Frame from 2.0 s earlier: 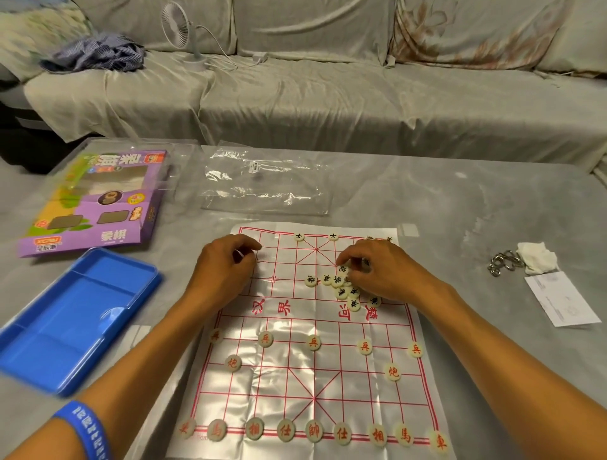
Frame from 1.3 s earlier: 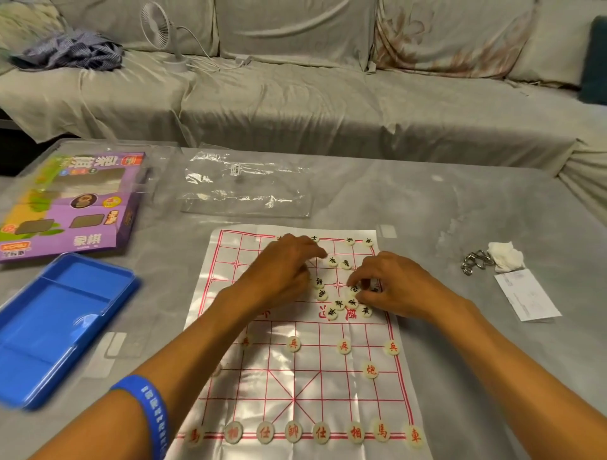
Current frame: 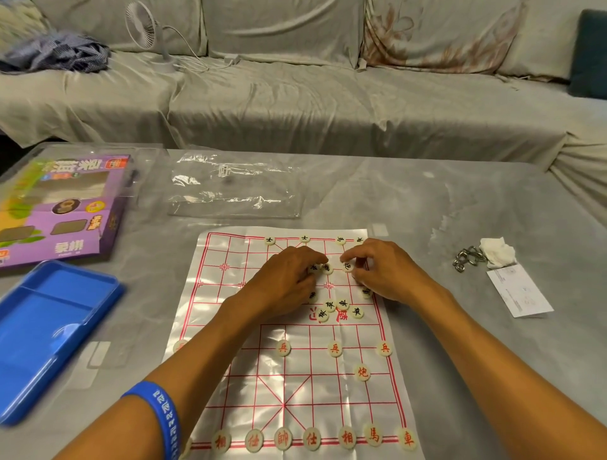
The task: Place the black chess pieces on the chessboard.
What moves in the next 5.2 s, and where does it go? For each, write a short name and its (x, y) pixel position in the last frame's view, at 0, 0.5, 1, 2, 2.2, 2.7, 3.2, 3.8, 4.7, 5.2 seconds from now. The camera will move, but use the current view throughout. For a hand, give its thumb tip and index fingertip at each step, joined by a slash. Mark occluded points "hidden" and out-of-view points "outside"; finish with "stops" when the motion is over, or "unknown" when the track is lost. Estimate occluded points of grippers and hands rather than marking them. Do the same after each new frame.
round black chariot chess piece: (366, 290) (366, 290) (370, 282) (211, 238) stops
left hand: (316, 270)/(328, 257) (303, 269)/(320, 251) (279, 257)/(292, 242) (207, 262)/(211, 254) (203, 261)/(207, 254) (239, 268)/(243, 261) (239, 267)/(243, 260) (216, 253)/(216, 234) (288, 288)/(287, 270) (287, 289)/(285, 270)
right hand: (348, 268)/(342, 252) (364, 262)/(363, 253) (359, 285)/(362, 275) (214, 238)/(204, 228) (238, 231)/(229, 214) (342, 286)/(334, 282) (346, 273)/(340, 268) (357, 250)/(353, 240) (338, 265)/(331, 255) (318, 266)/(309, 255)

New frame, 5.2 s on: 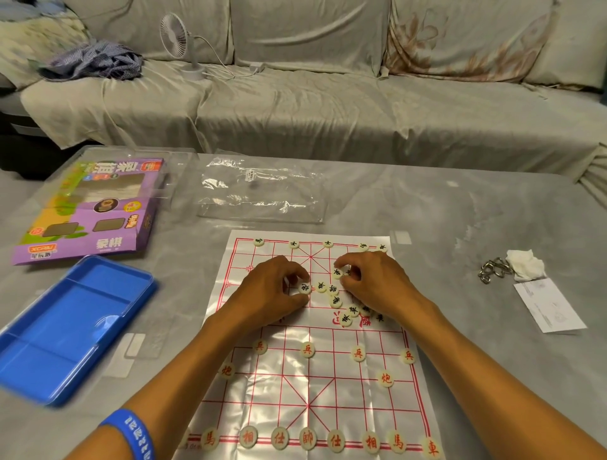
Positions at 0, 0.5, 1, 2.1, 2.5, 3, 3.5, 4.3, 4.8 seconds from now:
round black horse chess piece: (339, 272) (291, 259) (257, 242) stops
round black elephant chess piece: (350, 274) (350, 274) (350, 274) (350, 274) (349, 278) (350, 278) (350, 260) (345, 245) (345, 245)
left hand: (311, 292)/(310, 273) (285, 251)/(286, 249) (259, 250)/(255, 242) (314, 292)/(309, 278) (312, 293)/(309, 273) (312, 292)/(309, 272) (313, 292)/(310, 273) (344, 307)/(337, 289) (345, 300)/(332, 283)
right hand: (341, 271)/(332, 259) (287, 260)/(293, 247) (279, 266)/(286, 250) (358, 270)/(355, 259) (338, 277)/(345, 268) (347, 280)/(338, 263) (343, 260)/(341, 239) (366, 293)/(362, 285) (355, 287)/(350, 283)

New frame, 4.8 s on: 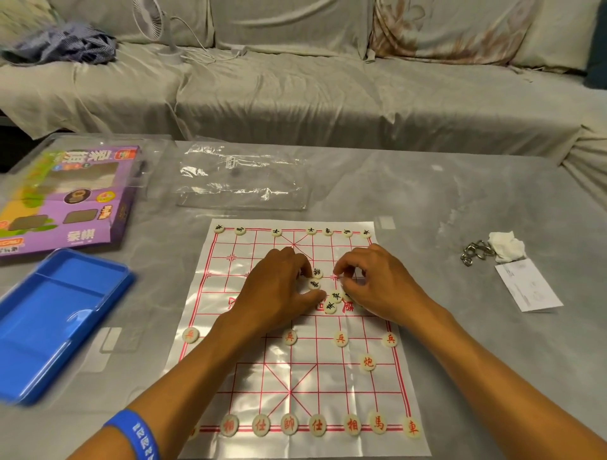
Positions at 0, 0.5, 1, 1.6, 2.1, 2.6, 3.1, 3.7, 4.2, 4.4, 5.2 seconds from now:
round black elephant chess piece: (316, 285) hidden hidden (254, 225) (257, 229) stops
round black general chess piece: (318, 273) (318, 273) (318, 273) (318, 273) (318, 273) (316, 266) (290, 228) (302, 252) (297, 225) (291, 226) (293, 228)
left hand: (327, 286)/(314, 270) (321, 283)/(315, 271) (329, 282)/(316, 267) (261, 224)/(260, 215) (271, 228)/(272, 214) (296, 272)/(297, 258) (289, 272)/(290, 258) (289, 273)/(289, 259) (291, 271)/(291, 258) (289, 272)/(288, 257) (284, 278)/(281, 250)
right hand: (337, 273)/(333, 269) (326, 271)/(324, 266) (325, 275)/(323, 275) (336, 261)/(330, 261) (324, 265)/(324, 253) (314, 266)/(314, 254) (289, 232)/(298, 224) (300, 252)/(298, 239) (290, 226)/(295, 216) (289, 227)/(292, 216) (288, 271)/(283, 257)

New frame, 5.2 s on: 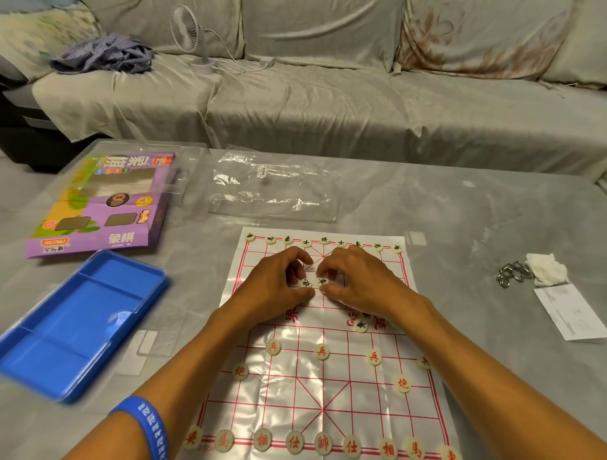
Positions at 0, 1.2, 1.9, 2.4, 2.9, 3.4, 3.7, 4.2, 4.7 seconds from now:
round black cannon chess piece: (306, 284) (264, 274) (272, 285) (260, 260) (261, 266) stops
round black soldier chess piece: (322, 281) (346, 280) (322, 285) (322, 285) (322, 285) (322, 285) hidden hidden hidden
left hand: (316, 291)/(314, 262) (273, 280)/(271, 258) (281, 290)/(282, 264) (263, 266)/(268, 244) (267, 271)/(270, 244) (267, 265)/(268, 241) (337, 299)/(343, 287) (376, 326)/(369, 307) (356, 306)/(355, 296)
right hand: (319, 284)/(314, 269) (335, 284)/(333, 263) (319, 288)/(318, 263) (342, 279)/(340, 258) (391, 266)/(390, 254) (386, 280)/(384, 267) (386, 319)/(388, 303) (387, 326)/(392, 312) (377, 305)/(379, 291)

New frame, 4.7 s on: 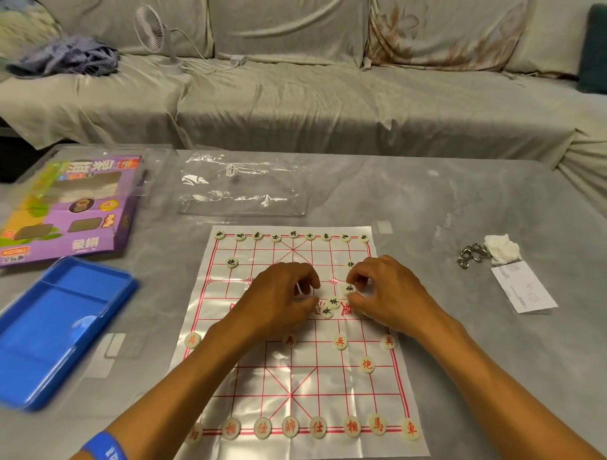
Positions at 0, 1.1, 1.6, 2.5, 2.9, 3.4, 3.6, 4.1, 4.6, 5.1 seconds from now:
round black soldier chess piece: hidden (314, 268) (315, 260) hidden hidden hidden (292, 277) stops
round black soldier chess piece: (350, 288) hidden (353, 279) (353, 279) (353, 279) (353, 279) (353, 279) (353, 279) (352, 277) (337, 279)
left hand: (320, 293)/(320, 284) (308, 265)/(309, 255) (312, 257)/(312, 249) (325, 263)/(327, 257) (323, 267)/(327, 259) (291, 256)/(300, 244) (270, 257)/(279, 244) (295, 280)/(288, 262) (301, 278)/(295, 265) (300, 277)/(295, 265)
right hand: (343, 291)/(345, 278) (360, 238)/(361, 229) (351, 259)/(359, 253) (361, 237)/(363, 230) (360, 268)/(348, 250) (354, 269)/(348, 258) (355, 264)/(347, 253) (355, 264)/(351, 254) (352, 282)/(347, 269) (340, 276)/(343, 269)

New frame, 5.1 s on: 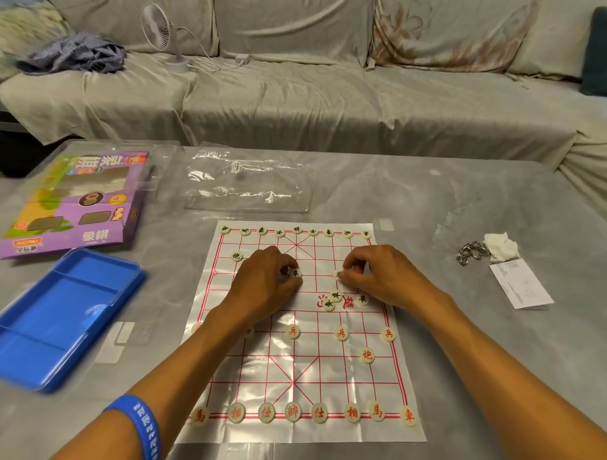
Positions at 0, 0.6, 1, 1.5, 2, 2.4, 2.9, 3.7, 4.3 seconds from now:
round black soldier chess piece: (363, 300) (367, 278) (381, 276) (376, 276) (371, 276) (367, 276) (367, 276) (367, 276) hidden
round black soldier chess piece: (336, 297) (336, 297) (336, 297) (336, 297) (297, 270) (254, 271) stops
round black soldier chess piece: (329, 305) (329, 305) (329, 305) (329, 305) (329, 305) (329, 305) (329, 305) (257, 269) (218, 272)
left hand: (304, 273)/(298, 261) (303, 274)/(297, 261) (302, 275)/(298, 262) (299, 271)/(299, 258) (211, 263)/(218, 256) (205, 261)/(210, 253) (223, 268)/(228, 259) (240, 265)/(247, 261) (214, 260)/(218, 256)
right hand: (342, 272)/(345, 266) (359, 283)/(360, 272) (378, 280)/(377, 270) (346, 296)/(337, 274) (284, 272)/(288, 259) (244, 271)/(257, 262) (337, 284)/(334, 270) (236, 271)/(251, 266) (298, 264)/(299, 256)

